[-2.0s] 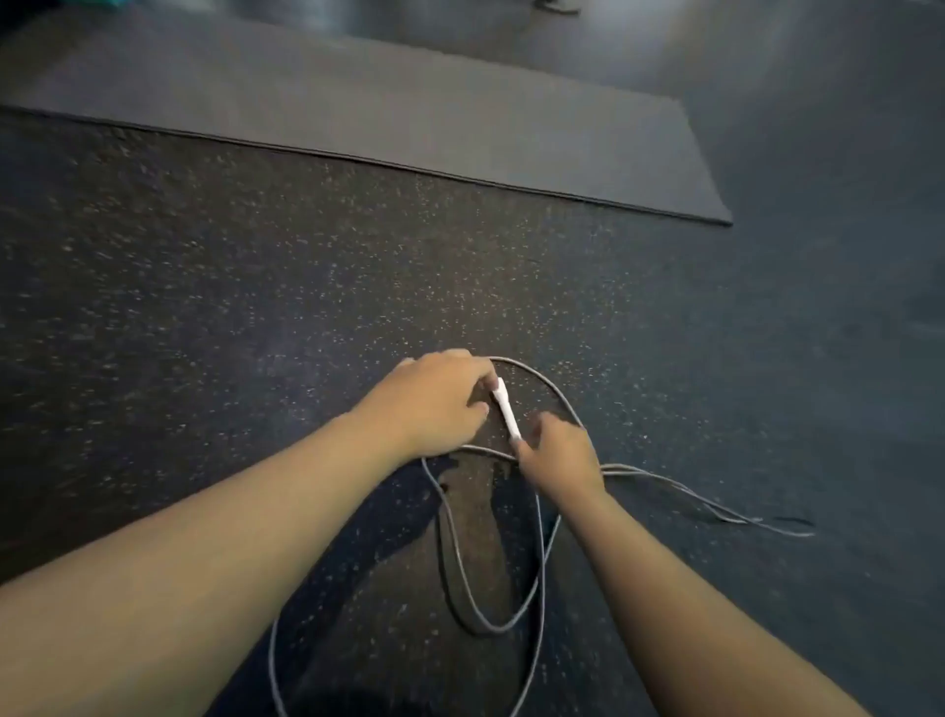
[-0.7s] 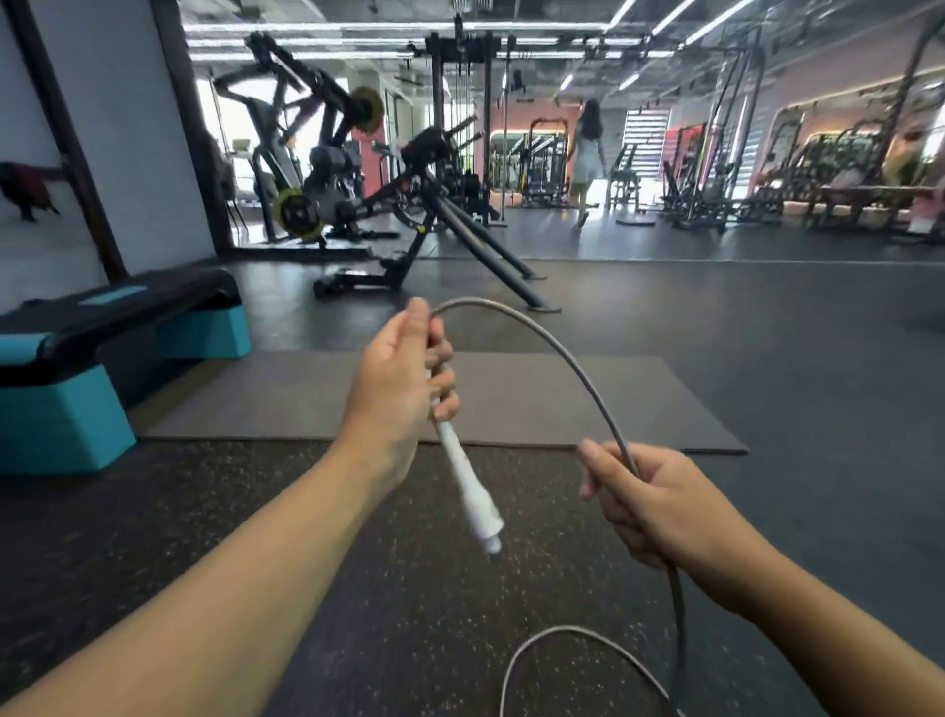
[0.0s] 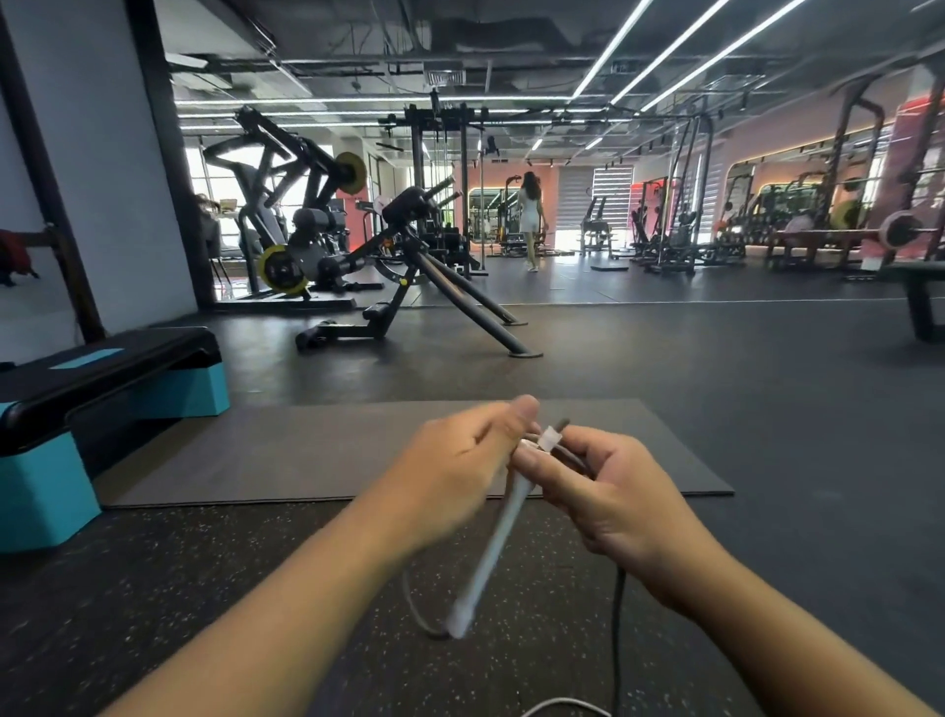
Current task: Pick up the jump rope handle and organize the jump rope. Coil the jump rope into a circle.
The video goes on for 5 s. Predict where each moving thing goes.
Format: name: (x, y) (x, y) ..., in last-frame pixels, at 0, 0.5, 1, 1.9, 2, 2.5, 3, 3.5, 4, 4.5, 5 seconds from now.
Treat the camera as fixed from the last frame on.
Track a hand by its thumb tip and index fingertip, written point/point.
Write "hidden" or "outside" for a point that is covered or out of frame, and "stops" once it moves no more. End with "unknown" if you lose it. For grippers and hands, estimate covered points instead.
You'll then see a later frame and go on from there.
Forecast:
gray jump rope with white handle: (509, 510) (558, 531) (565, 533) (519, 396) (518, 389) (574, 459) (603, 503) (613, 531) (524, 484) (444, 381) (540, 342)
left hand: (531, 398)/(552, 437) (553, 411)/(560, 448) (548, 477)/(529, 506) (509, 377)/(561, 377) (535, 393)/(570, 381) (605, 417)/(585, 372) (566, 396)/(553, 438) (655, 434)/(607, 470) (527, 391)/(534, 428) (342, 309)/(384, 325) (463, 381)/(499, 378)
right hand: (524, 458)/(524, 478) (535, 483)/(561, 487) (530, 509)/(537, 514) (550, 408)/(526, 413) (546, 408)/(526, 417) (580, 462)/(601, 454) (599, 390)/(569, 434) (545, 471)/(521, 413) (600, 451)/(649, 477) (671, 389)/(706, 437) (519, 359)/(496, 405)

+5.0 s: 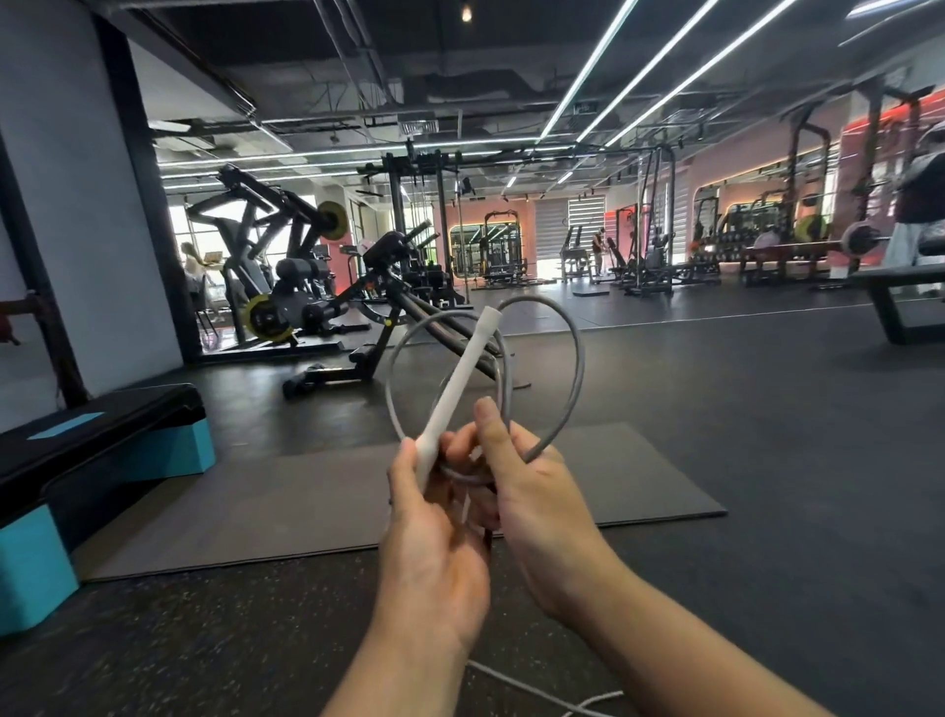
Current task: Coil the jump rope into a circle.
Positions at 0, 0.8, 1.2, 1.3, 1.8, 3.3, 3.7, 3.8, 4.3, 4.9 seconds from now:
gray jump rope with white handle: (495, 392) (485, 539) (505, 542) (509, 539) (506, 496) (552, 560) (537, 536) (541, 554) (498, 548) (447, 486)
left hand: (425, 434)/(461, 428) (451, 473)/(455, 452) (473, 438)/(487, 433) (473, 431)/(497, 440) (388, 358)/(389, 438) (502, 434)/(534, 384) (476, 439)/(488, 433) (495, 472)/(511, 446) (520, 475)/(472, 523) (409, 415)/(406, 451)
right hand: (474, 411)/(454, 458) (500, 415)/(554, 464) (509, 427)/(567, 464) (504, 424)/(565, 460) (570, 423)/(583, 449) (508, 469)/(549, 491) (540, 473)/(542, 484) (534, 473)/(539, 488) (565, 462)/(624, 500) (593, 435)/(585, 466)

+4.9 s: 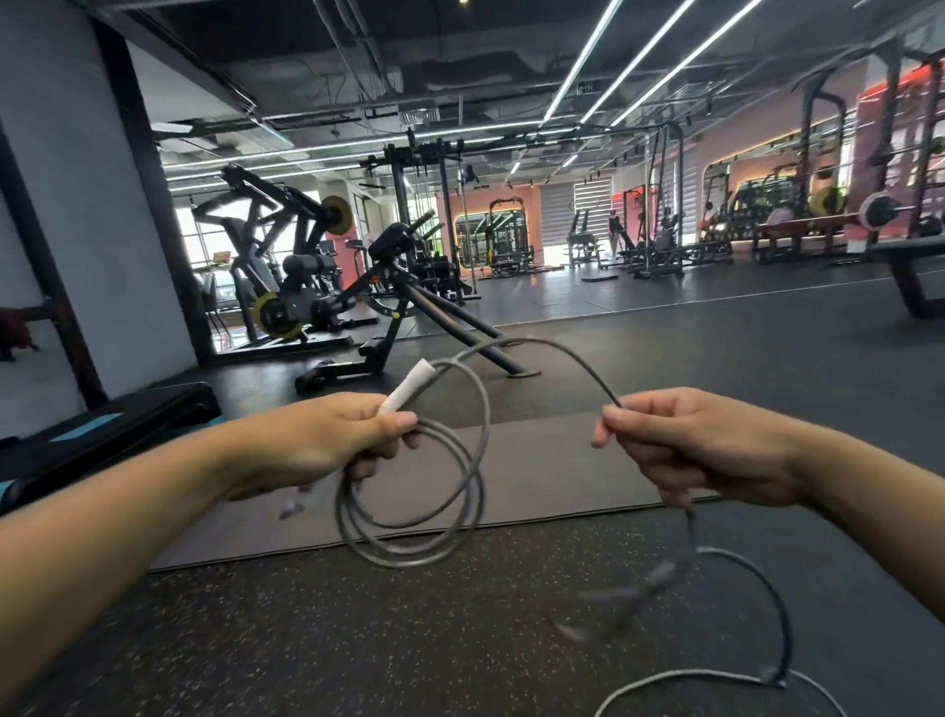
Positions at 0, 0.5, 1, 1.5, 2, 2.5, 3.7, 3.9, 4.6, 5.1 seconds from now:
gray jump rope with white handle: (458, 473) (473, 355) (514, 374) (593, 477) (584, 523) (570, 544) (406, 423) (364, 436) (454, 394) (465, 335)
left hand: (417, 403)/(416, 440) (436, 348)/(502, 346) (518, 388)/(558, 389) (558, 416)/(611, 302) (519, 411)/(608, 353) (492, 415)/(504, 383) (369, 371)/(352, 404) (301, 388)/(297, 396) (394, 340)/(384, 362) (443, 366)/(481, 376)
right hand: (605, 417)/(598, 449) (497, 413)/(481, 406) (540, 377)/(525, 384) (550, 404)/(575, 427) (538, 454)/(576, 480) (528, 478)/(540, 508) (619, 407)/(599, 432) (705, 399)/(679, 408) (532, 422)/(484, 403) (457, 380)/(461, 377)

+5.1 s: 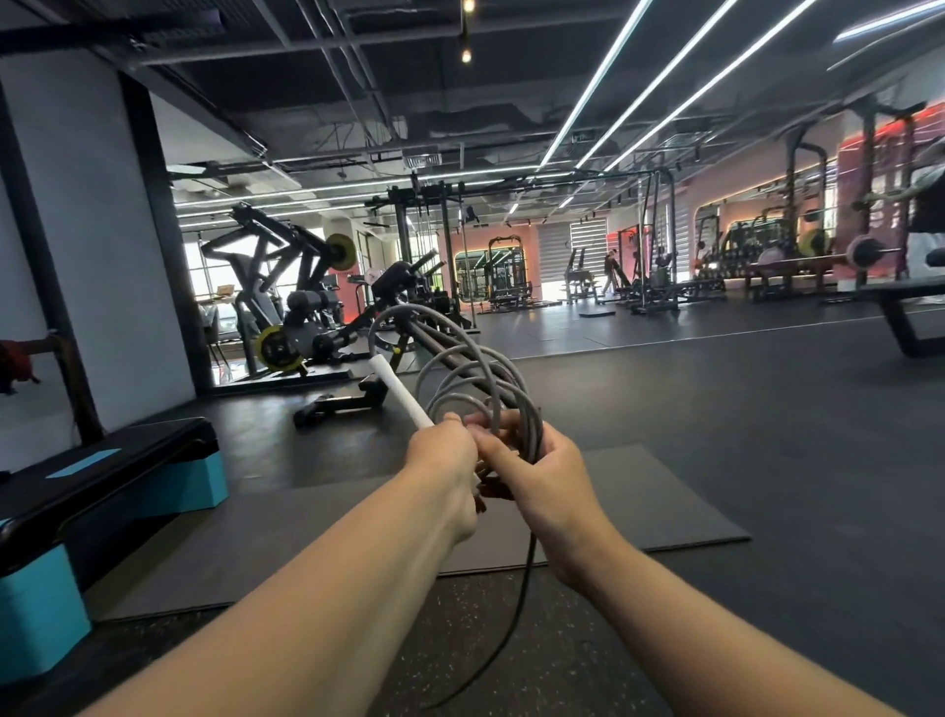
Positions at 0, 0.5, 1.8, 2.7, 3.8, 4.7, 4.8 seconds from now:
gray jump rope with white handle: (472, 384) (473, 405) (491, 537) (460, 547) (481, 395) (488, 428) (487, 435)
left hand: (450, 414)/(486, 423) (487, 415)/(473, 431) (532, 444)/(502, 493) (500, 484)/(488, 483) (392, 361)/(432, 393) (380, 462)/(318, 442) (431, 450)/(315, 371)
right hand: (465, 430)/(469, 427) (499, 405)/(503, 437) (536, 473)/(549, 438) (582, 459)/(560, 415) (485, 379)/(471, 409) (508, 386)/(491, 415) (505, 391)/(498, 426)

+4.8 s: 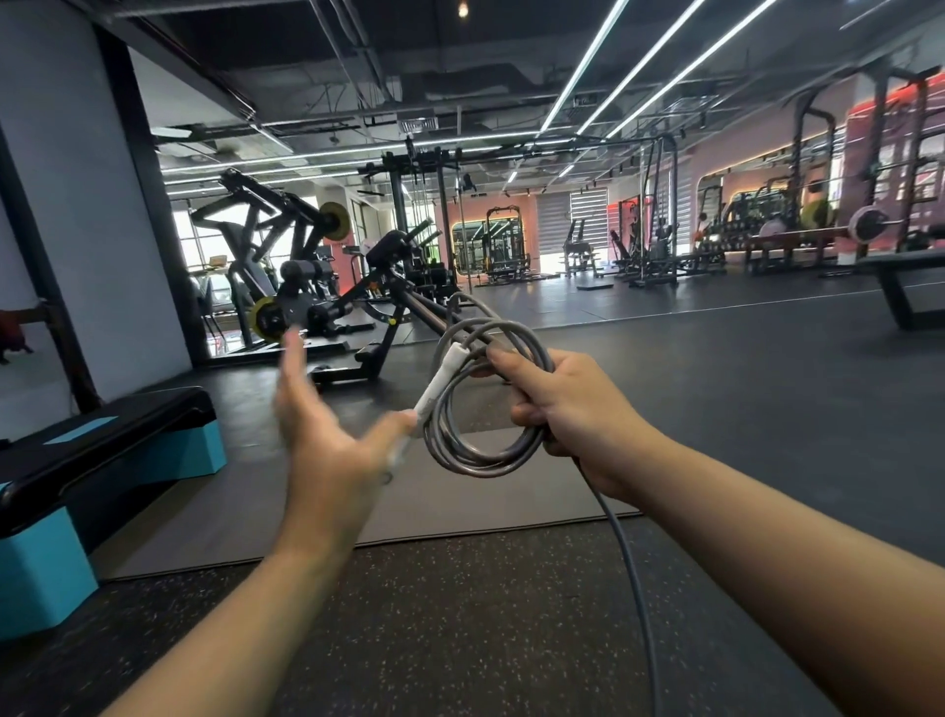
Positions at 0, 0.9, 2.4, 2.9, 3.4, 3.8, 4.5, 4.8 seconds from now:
gray jump rope with white handle: (475, 392) (358, 477) (516, 466) (495, 465) (435, 501) (443, 404) (472, 340) (478, 339)
left hand: (419, 404)/(303, 327) (393, 410)/(379, 422) (487, 379)/(592, 304) (463, 386)/(471, 371) (465, 452)/(442, 451) (406, 367)/(413, 388) (449, 357)/(495, 365) (473, 358)/(522, 374)
right hand: (493, 347)/(486, 383) (577, 397)/(627, 423) (486, 403)/(478, 406) (499, 410)/(510, 411) (585, 418)/(650, 419) (604, 361)/(590, 413) (480, 368)/(486, 369) (491, 347)/(496, 373)

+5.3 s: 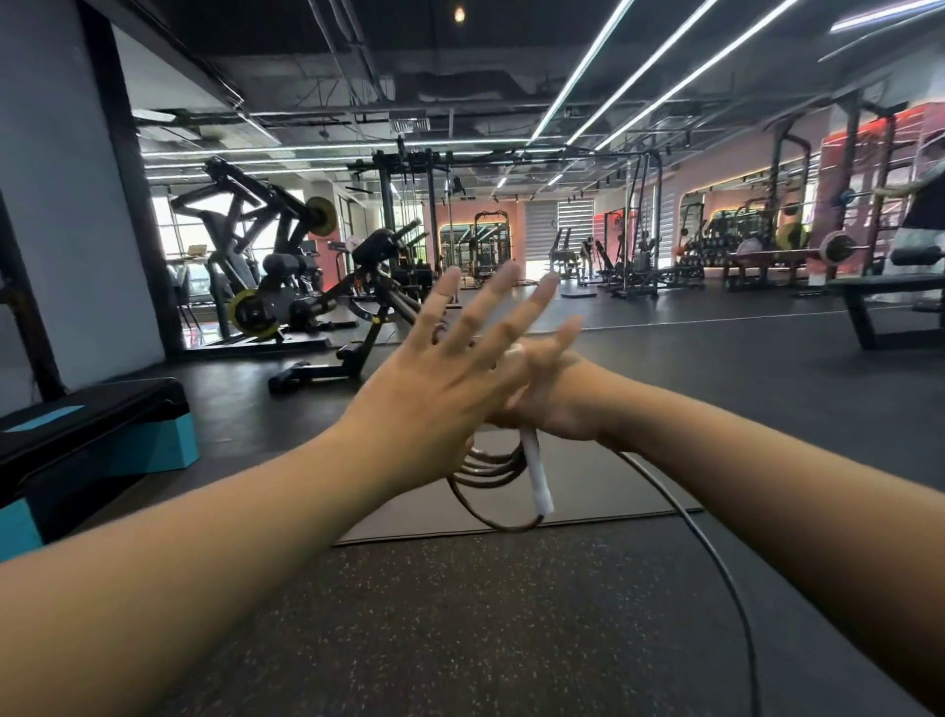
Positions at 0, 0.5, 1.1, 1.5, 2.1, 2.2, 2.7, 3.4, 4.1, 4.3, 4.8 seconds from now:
gray jump rope with white handle: (499, 461) (501, 467) (505, 486) (380, 476) (461, 334) (461, 332) (475, 328) (511, 465) (507, 489) (493, 498) (517, 532)
left hand: (471, 405)/(551, 314) (463, 390)/(461, 369) (479, 427)/(481, 414) (380, 435)/(355, 438) (452, 350)/(472, 356) (454, 353)/(479, 355) (481, 354)/(519, 346) (514, 436)/(530, 335) (548, 415)/(535, 422) (576, 419)/(557, 418) (556, 415)/(546, 428)
right hand: (470, 406)/(458, 378) (493, 432)/(493, 421) (479, 452)/(517, 448) (579, 386)/(629, 414) (464, 402)/(456, 387) (453, 385)/(450, 373) (471, 343)/(472, 354) (496, 417)/(516, 407) (520, 454)/(518, 346) (517, 471)/(484, 307) (489, 445)/(487, 253)

